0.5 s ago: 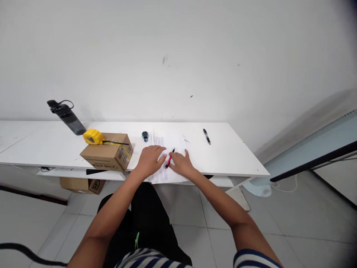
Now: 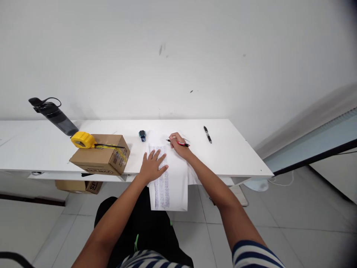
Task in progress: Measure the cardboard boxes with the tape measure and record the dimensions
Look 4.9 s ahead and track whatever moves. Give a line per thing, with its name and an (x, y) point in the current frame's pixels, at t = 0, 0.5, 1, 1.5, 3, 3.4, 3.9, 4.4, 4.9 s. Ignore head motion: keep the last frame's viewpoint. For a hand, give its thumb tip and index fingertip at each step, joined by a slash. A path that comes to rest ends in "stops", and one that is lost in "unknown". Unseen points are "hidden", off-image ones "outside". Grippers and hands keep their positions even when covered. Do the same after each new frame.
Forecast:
yellow tape measure: (83, 140) (83, 140) (83, 140) (83, 140) (83, 140) (83, 140) (85, 150) (120, 152) (120, 150)
red pen: (178, 143) (165, 142) (160, 143) (159, 143) (117, 166) (29, 243) stops
paper sheet with handwriting: (169, 177) (172, 184) stops
right hand: (172, 138)/(171, 141) (168, 139)/(171, 146) (169, 140)/(171, 146) (170, 140)/(172, 146) (169, 142)/(170, 148) (159, 146)/(155, 142) (74, 155)/(72, 144) (110, 159)/(107, 150) (112, 157)/(108, 144)

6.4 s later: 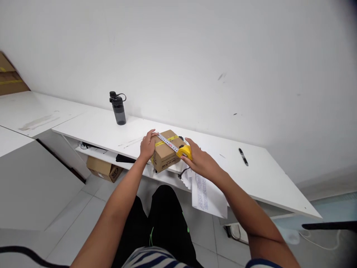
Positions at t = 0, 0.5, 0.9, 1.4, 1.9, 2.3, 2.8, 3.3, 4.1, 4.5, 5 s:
yellow tape measure: (185, 152) (164, 131) (170, 124) (164, 129) (146, 136) (147, 136) (180, 138) (162, 136) (184, 146) (178, 154) (182, 155)
small cardboard box with yellow tape: (167, 150) (165, 153) (162, 149) (157, 151) (157, 156) (157, 155) (157, 150) (165, 154) (164, 139) stops
red pen: (199, 160) (199, 160) (199, 160) (199, 160) (199, 160) (199, 160) (199, 160) (199, 160) (199, 160) (199, 160) (225, 154)
left hand: (153, 139)/(156, 129) (153, 139)/(148, 126) (144, 141)/(135, 137) (141, 141)/(134, 137) (148, 144)/(139, 136) (147, 145)/(140, 135) (147, 146)/(141, 137) (155, 143)/(150, 134) (157, 131)/(152, 124) (157, 133)/(151, 126) (158, 131)/(147, 124)
right hand: (182, 156)/(183, 138) (162, 134)/(166, 119) (168, 125)/(176, 112) (161, 130)/(170, 116) (144, 142)/(143, 125) (146, 139)/(140, 131) (182, 143)/(175, 133) (162, 139)/(158, 127) (186, 144)/(190, 143) (178, 152)/(182, 151) (200, 149)/(201, 146)

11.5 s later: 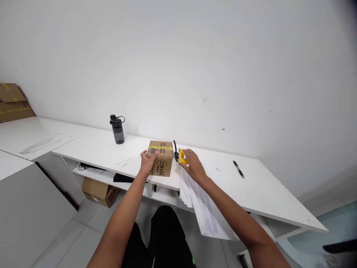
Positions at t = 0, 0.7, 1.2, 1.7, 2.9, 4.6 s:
yellow tape measure: (182, 157) (154, 145) (152, 146) (154, 133) (153, 146) (159, 140)
small cardboard box with yellow tape: (161, 159) (160, 164) (161, 164) (160, 159) (162, 163) (164, 165)
right hand: (180, 162)/(179, 149) (155, 147)/(151, 137) (152, 149)/(145, 141) (152, 137)/(155, 125) (154, 150)/(148, 141) (157, 141)/(158, 132)

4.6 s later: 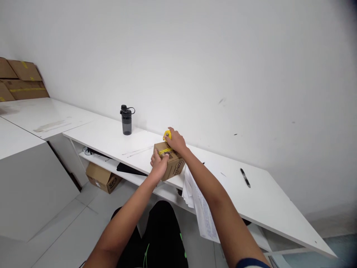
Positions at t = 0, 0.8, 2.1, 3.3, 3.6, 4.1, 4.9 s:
yellow tape measure: (167, 136) (164, 139) (163, 137) (166, 148) (156, 144) (149, 143) (174, 149)
small cardboard box with yellow tape: (170, 161) (168, 162) (167, 161) (157, 159) (157, 161) (157, 163) (158, 159)
left hand: (164, 153)/(155, 145) (163, 147)/(159, 135) (160, 146)/(157, 138) (143, 146)/(146, 153) (147, 148)/(149, 150) (148, 150)/(147, 144) (148, 149)/(147, 144)
right hand: (165, 135)/(168, 127) (163, 141)/(162, 134) (163, 138)/(167, 129) (164, 153)/(168, 139) (156, 147)/(157, 136) (151, 145)/(147, 136) (173, 152)/(171, 141)

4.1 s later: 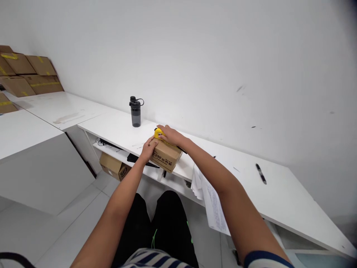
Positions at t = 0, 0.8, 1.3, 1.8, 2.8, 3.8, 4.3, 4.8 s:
yellow tape measure: (158, 134) (184, 140) (171, 137) (195, 184) (211, 164) (209, 161) stops
small cardboard box with yellow tape: (166, 154) (167, 151) (167, 143) stops
red pen: (214, 157) (214, 157) (214, 157) (214, 157) hidden (238, 165) stops
left hand: (157, 141)/(156, 135) (157, 140)/(156, 135) (159, 134)/(151, 127) (197, 183)/(192, 178) (215, 169)/(210, 160) (214, 166)/(206, 159) stops
right hand: (160, 136)/(157, 127) (183, 144)/(181, 132) (170, 143)/(170, 129) (211, 191)/(201, 173) unknown

